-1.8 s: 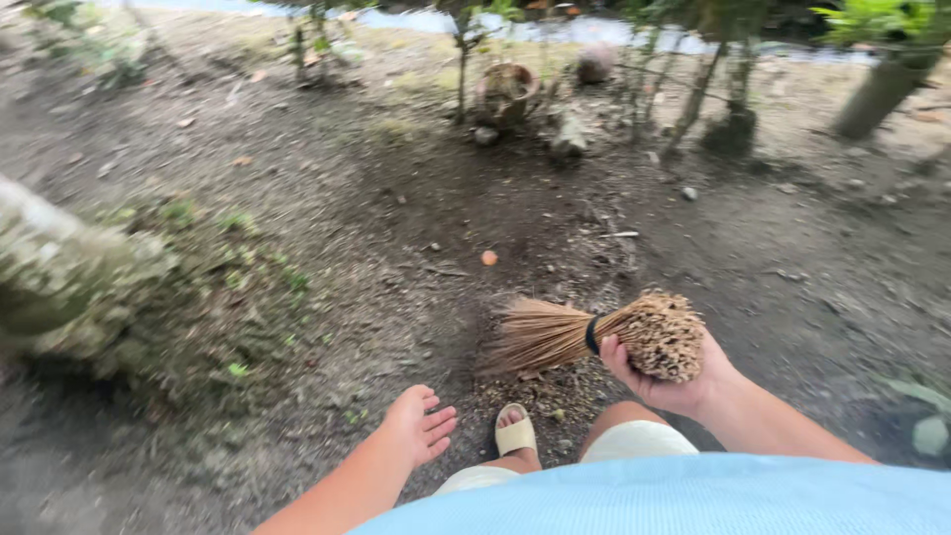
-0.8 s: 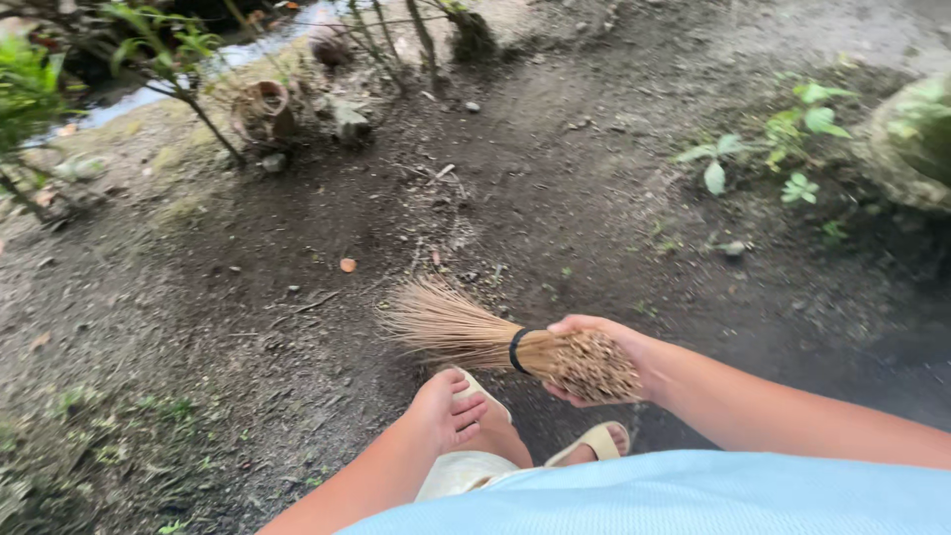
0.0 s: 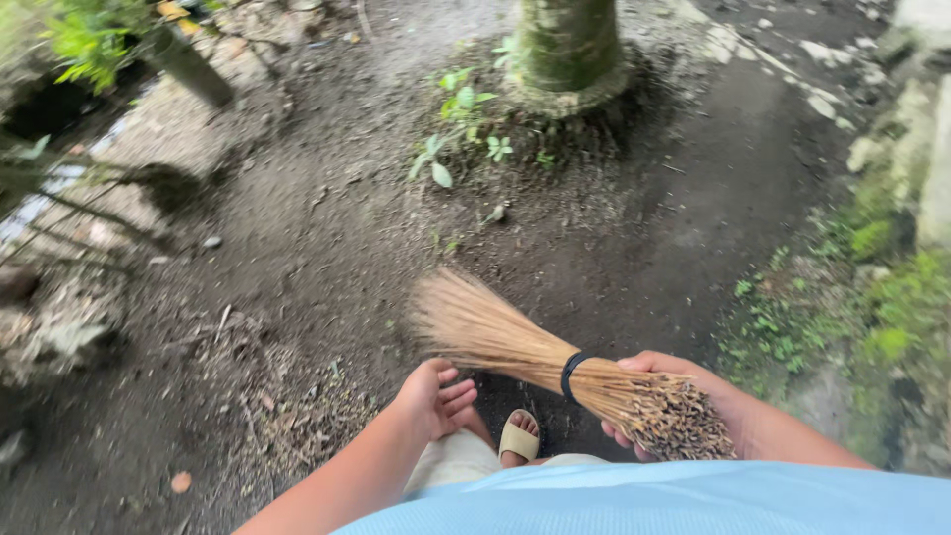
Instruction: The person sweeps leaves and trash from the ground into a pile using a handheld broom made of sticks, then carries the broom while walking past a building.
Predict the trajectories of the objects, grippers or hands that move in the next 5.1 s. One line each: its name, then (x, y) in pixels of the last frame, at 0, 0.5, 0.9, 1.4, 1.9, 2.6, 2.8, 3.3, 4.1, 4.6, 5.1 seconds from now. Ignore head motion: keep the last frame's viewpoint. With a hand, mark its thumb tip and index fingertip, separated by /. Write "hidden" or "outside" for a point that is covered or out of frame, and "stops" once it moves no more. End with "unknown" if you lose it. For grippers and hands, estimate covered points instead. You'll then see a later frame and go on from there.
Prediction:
stick broom with black band: (572, 376) (730, 258) (776, 194) (756, 182) (751, 178) (629, 449) (563, 499) (635, 531) (559, 531) outside outside
left hand: (448, 364)/(455, 371) (537, 213)/(544, 222) (598, 138)/(599, 148) (713, 157)/(701, 191) (774, 167)/(748, 199) (692, 471)/(645, 463) (625, 531)/(577, 514) outside outside outside outside
right hand: (621, 361)/(596, 396) (785, 250)/(734, 275) (828, 182)/(791, 170) (798, 175)/(766, 160) (784, 177)/(756, 175) (641, 498)/(653, 452) outside/(594, 507) outside/(686, 531) outside outside outside

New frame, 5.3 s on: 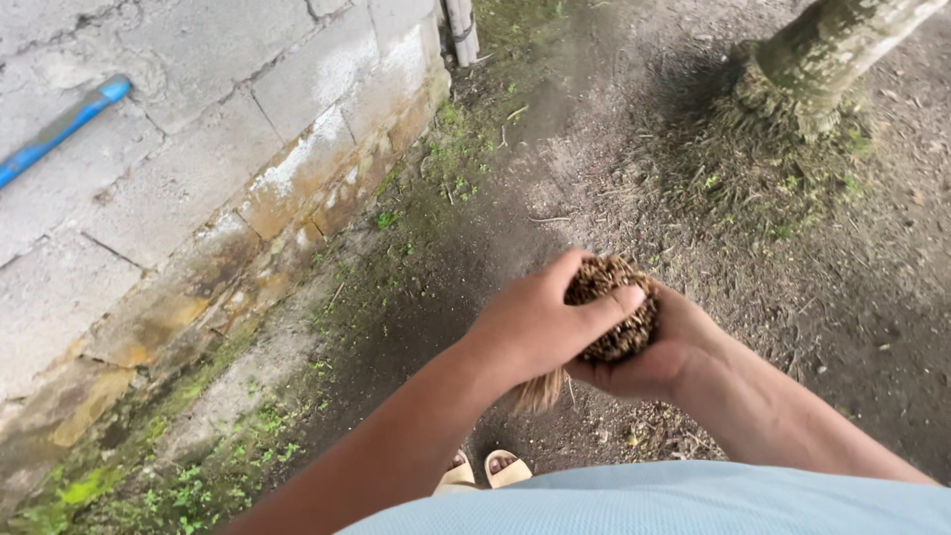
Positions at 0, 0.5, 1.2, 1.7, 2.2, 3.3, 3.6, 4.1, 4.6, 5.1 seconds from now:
stick broom with black band: (602, 320) (549, 209) outside outside outside outside outside outside outside outside
left hand: (637, 299)/(590, 270) (570, 215)/(521, 135) outside outside outside outside outside outside outside outside
right hand: (627, 290)/(582, 290) (573, 186)/(540, 184) outside outside outside outside outside outside outside outside

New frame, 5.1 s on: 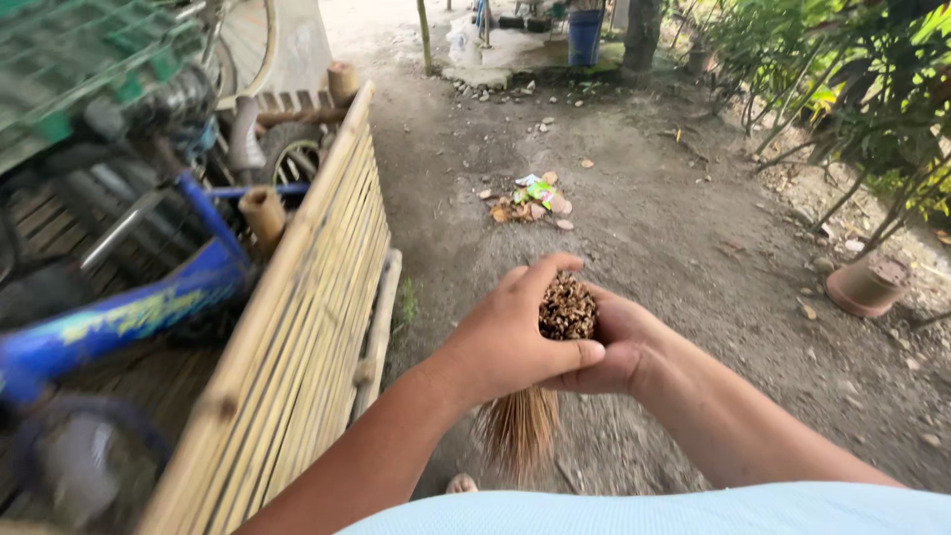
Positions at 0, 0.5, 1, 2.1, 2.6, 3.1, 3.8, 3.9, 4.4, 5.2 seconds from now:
stick broom with black band: (560, 321) (503, 144) (509, 56) outside outside outside outside outside outside outside
left hand: (594, 356)/(574, 258) (514, 142)/(511, 107) (520, 40)/(511, 32) outside outside outside outside outside outside outside
right hand: (557, 283)/(518, 291) (506, 133)/(480, 135) (511, 57)/(497, 59) outside outside outside outside outside outside outside

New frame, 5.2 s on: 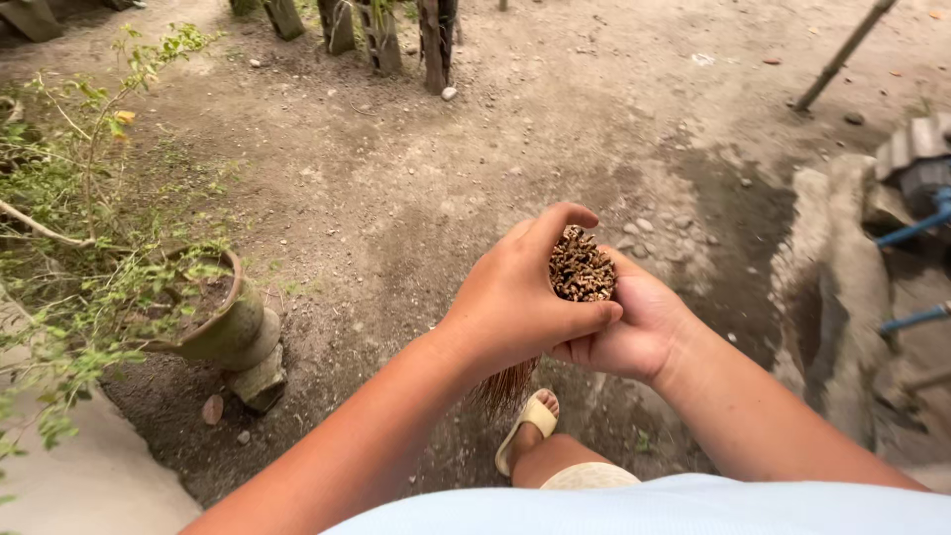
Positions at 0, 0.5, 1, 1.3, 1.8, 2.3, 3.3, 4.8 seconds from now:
stick broom with black band: (574, 278) (592, 92) (569, 39) outside outside outside outside outside
left hand: (611, 314)/(589, 217) (611, 101)/(593, 61) (583, 34)/(574, 14) outside outside outside outside outside
right hand: (582, 246)/(545, 252) (586, 94)/(560, 102) (574, 45)/(551, 51) (548, 7)/(528, 12) outside outside outside outside

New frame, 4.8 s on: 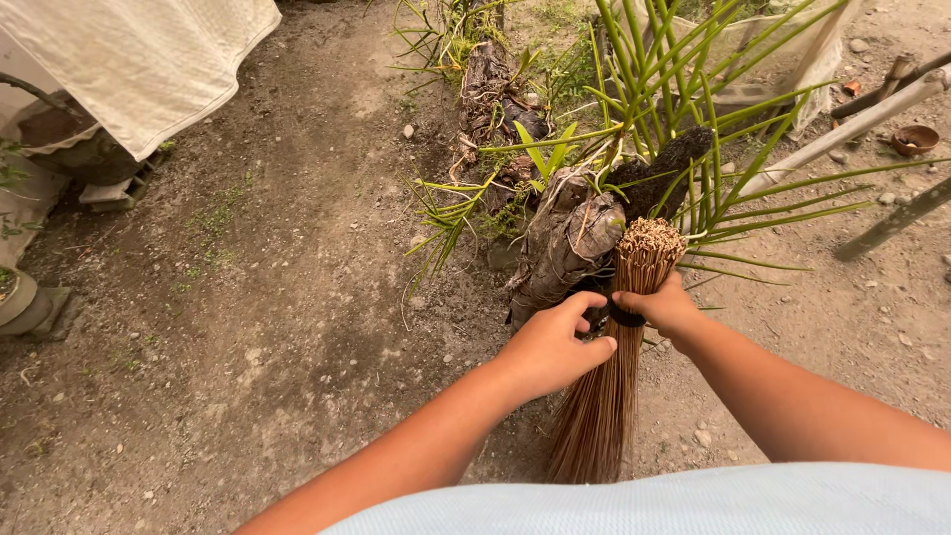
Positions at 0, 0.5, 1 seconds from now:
stick broom with black band: (621, 327) (605, 351) hidden
left hand: (613, 346)/(599, 300) (552, 299)/(541, 262) (281, 161)/(273, 138)
right hand: (618, 297)/(658, 280) (540, 289)/(534, 292) (323, 149)/(328, 151)

